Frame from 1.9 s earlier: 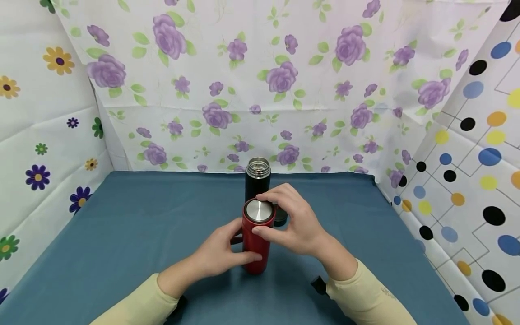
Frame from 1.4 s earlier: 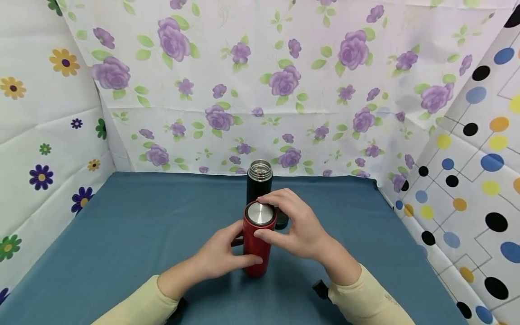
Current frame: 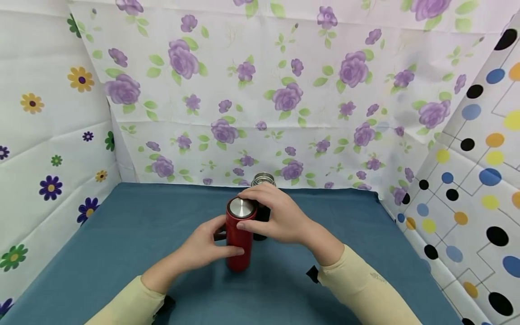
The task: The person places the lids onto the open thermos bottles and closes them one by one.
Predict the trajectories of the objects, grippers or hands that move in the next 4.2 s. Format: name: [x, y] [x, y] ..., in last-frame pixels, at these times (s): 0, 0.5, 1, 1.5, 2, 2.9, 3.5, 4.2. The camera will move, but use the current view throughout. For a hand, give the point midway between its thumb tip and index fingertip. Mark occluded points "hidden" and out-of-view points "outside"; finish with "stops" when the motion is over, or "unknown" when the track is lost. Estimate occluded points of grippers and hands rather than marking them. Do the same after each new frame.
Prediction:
red thermos bottle: [239, 246] [230, 231] [223, 221] [220, 214] [218, 210] stops
red lid with steel top: [241, 211] [229, 197] [221, 189] [218, 181] [217, 177] stops
left hand: [241, 232] [231, 219] [224, 209] [221, 203] [220, 199] stops
right hand: [237, 211] [225, 198] [216, 189] [214, 182] [212, 178] stops

